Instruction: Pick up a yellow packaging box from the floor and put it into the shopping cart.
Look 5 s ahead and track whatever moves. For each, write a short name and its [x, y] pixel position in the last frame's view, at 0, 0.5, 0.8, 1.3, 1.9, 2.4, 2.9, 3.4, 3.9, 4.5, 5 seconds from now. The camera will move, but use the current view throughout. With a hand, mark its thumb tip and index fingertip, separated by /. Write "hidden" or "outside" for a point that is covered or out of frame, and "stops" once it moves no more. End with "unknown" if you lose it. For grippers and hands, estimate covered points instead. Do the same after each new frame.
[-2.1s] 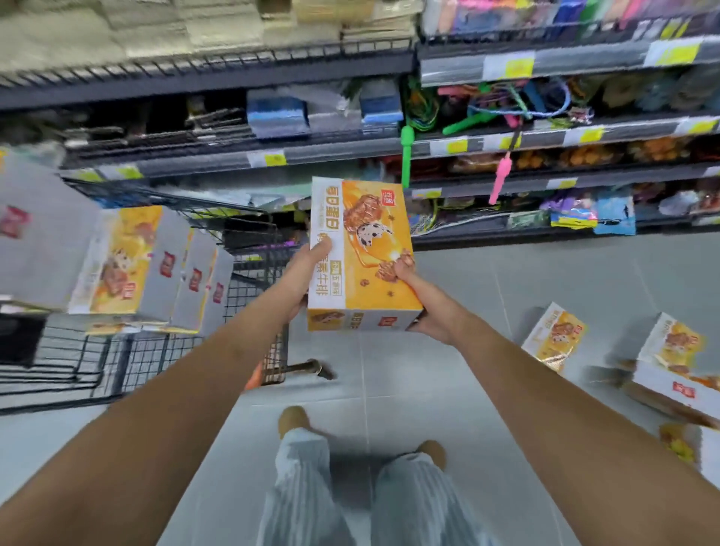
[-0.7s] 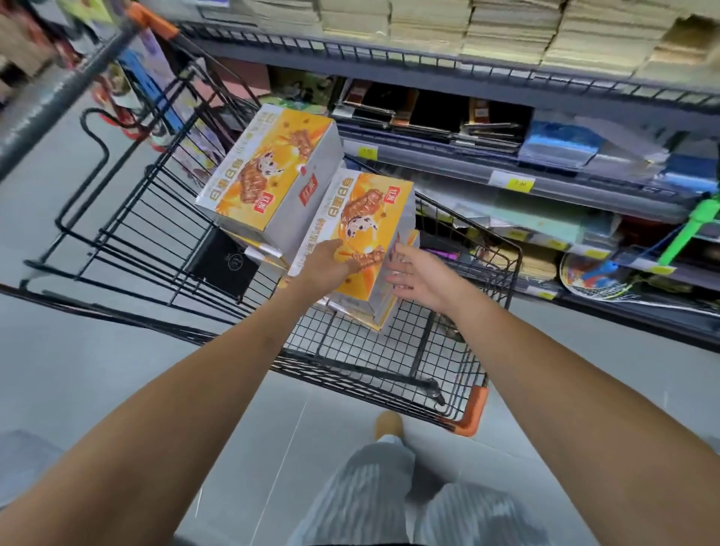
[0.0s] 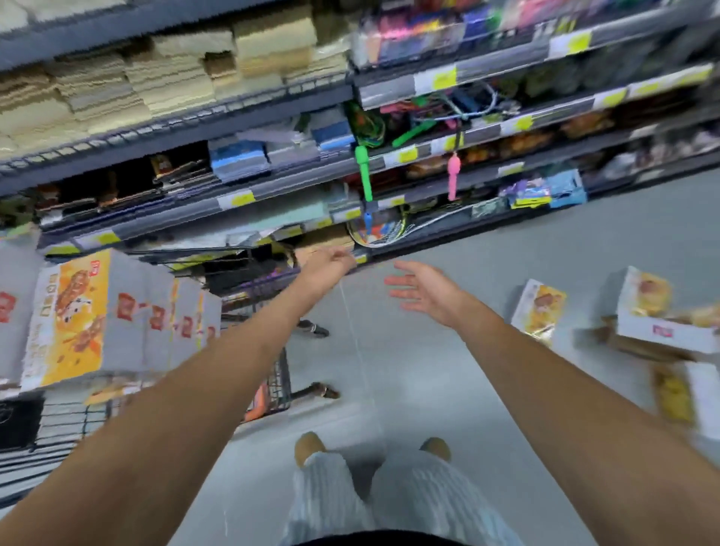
yellow and white snack box: [661, 337] [661, 337] [661, 337] [661, 337] [661, 337] [670, 340] [651, 352] [686, 328] outside [690, 312] [569, 383]
left hand: [355, 259]/[358, 260] [591, 285]/[571, 276] [644, 271]/[624, 268] outside outside [699, 313]/[672, 312] [657, 324]/[632, 326] [690, 285]/[660, 293] outside outside [607, 419]/[594, 419]
right hand: [397, 263]/[390, 268] [631, 297]/[616, 299] [692, 292]/[671, 295] outside outside outside [710, 335]/[701, 352] outside outside outside/[693, 286] [627, 365]/[574, 361]

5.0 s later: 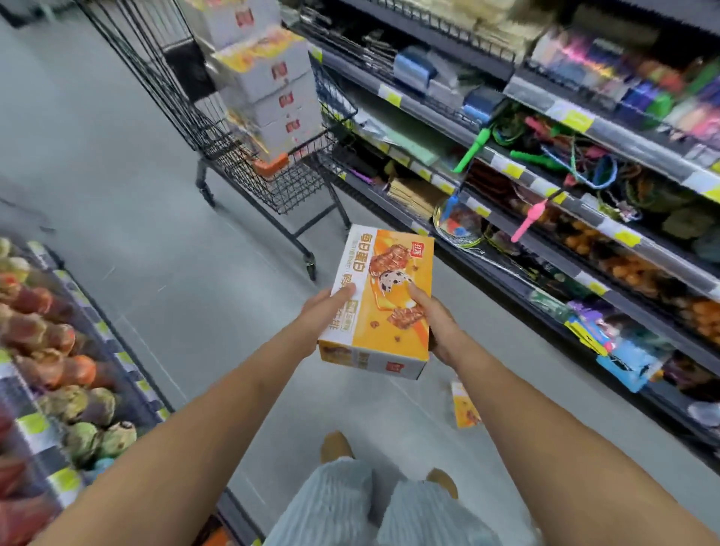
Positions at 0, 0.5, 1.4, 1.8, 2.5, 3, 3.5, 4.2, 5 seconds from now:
yellow and white snack box: [379, 299] [280, 189] [257, 35] [270, 44] [271, 33] stops
left hand: [355, 287]/[356, 296] [240, 174]/[247, 182] [215, 4]/[222, 45] [233, 23]/[230, 67] [235, 12]/[234, 48] [264, 31]/[268, 66] [372, 136]/[374, 157] [575, 291]/[562, 298] [597, 390]/[585, 389]
right hand: [401, 283]/[397, 294] [291, 175]/[297, 188] [260, 18]/[267, 44] [251, 20]/[277, 57] [256, 13]/[274, 44] [299, 42]/[301, 66] [392, 151]/[385, 161] [579, 338]/[571, 337] [597, 417]/[595, 412]

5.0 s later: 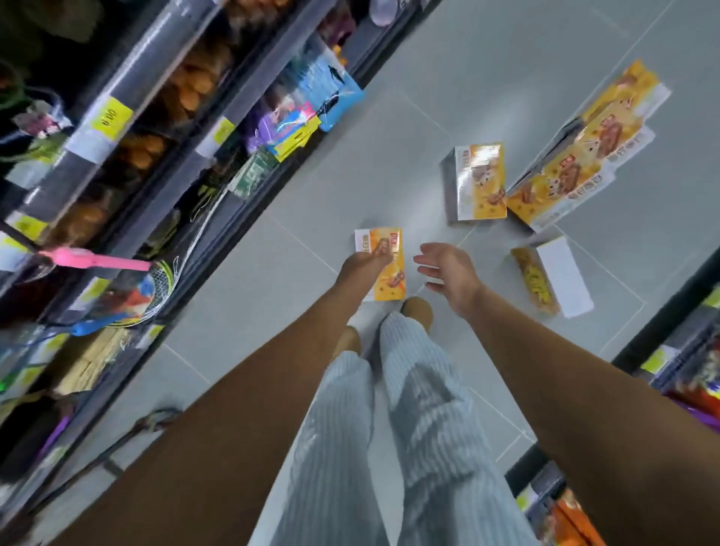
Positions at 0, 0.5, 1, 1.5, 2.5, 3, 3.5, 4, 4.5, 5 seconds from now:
yellow and white snack box: [380, 265] [380, 265] [382, 260] [380, 260] [299, 428] outside outside outside outside outside
left hand: [391, 248]/[389, 256] [382, 257]/[372, 261] [376, 267]/[372, 271] [366, 266]/[359, 273] [256, 476]/[266, 451] outside outside outside outside outside
right hand: [425, 250]/[418, 247] [404, 263]/[407, 265] [390, 271]/[391, 274] [392, 260]/[398, 258] [320, 468]/[327, 440] outside outside outside outside outside

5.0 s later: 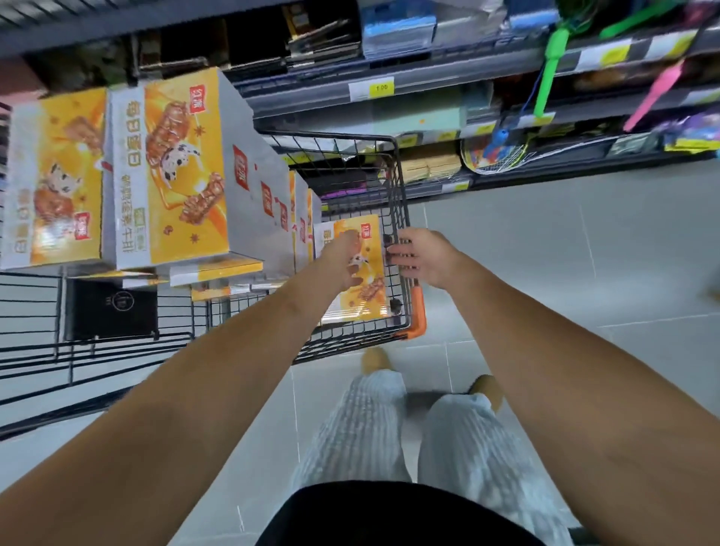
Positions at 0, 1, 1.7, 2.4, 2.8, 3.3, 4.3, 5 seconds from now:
left hand: [362, 231]/[358, 244] outside outside outside outside outside outside outside
right hand: [397, 235]/[394, 239] outside outside outside outside outside outside outside

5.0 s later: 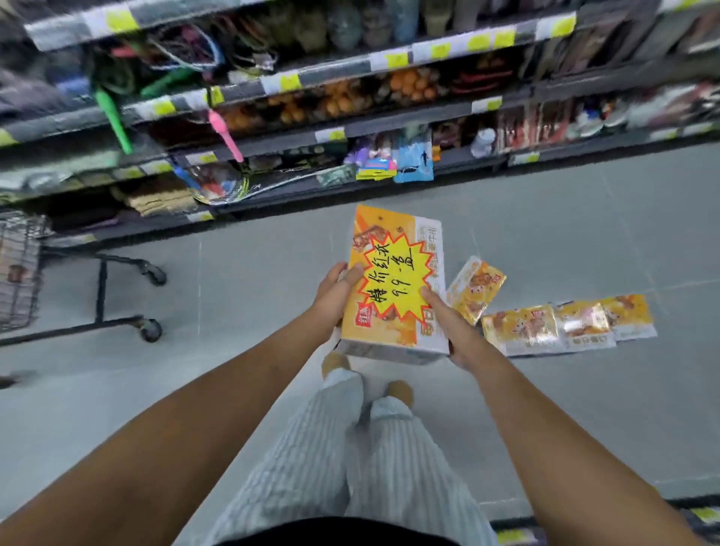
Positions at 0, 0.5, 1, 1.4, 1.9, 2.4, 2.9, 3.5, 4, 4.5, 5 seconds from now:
yellow snack box with starburst price tag: [394, 281] [169, 268] outside outside outside outside outside outside stops
left hand: [360, 263]/[354, 264] [82, 276]/[113, 280] outside outside outside outside outside outside [138, 300]/[146, 302] [351, 241]/[356, 247] [482, 212]/[478, 223]
right hand: [418, 291]/[409, 296] [156, 257]/[170, 282] outside outside outside outside outside outside [183, 318]/[191, 313] [379, 291]/[377, 291] [503, 259]/[499, 259]

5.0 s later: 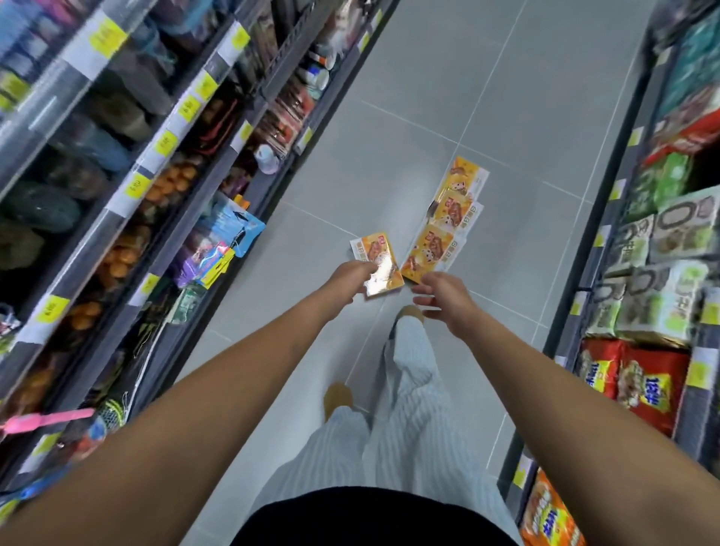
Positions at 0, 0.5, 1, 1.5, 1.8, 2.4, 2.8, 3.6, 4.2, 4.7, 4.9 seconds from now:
yellow and white snack box: [377, 263] [377, 263] [377, 263] [374, 261] [370, 260] [354, 215] [328, 245] outside outside outside outside
left hand: [376, 263]/[375, 266] [400, 191]/[400, 199] [373, 241]/[371, 247] [369, 259]/[370, 264] [368, 264]/[362, 270] [336, 216]/[332, 221] [312, 251]/[308, 260] outside outside outside outside
right hand: [422, 276]/[417, 277] [426, 204]/[423, 204] [395, 235]/[397, 237] [383, 260]/[387, 261] [383, 255]/[386, 254] [366, 209]/[365, 209] [345, 228]/[338, 231] outside outside outside outside

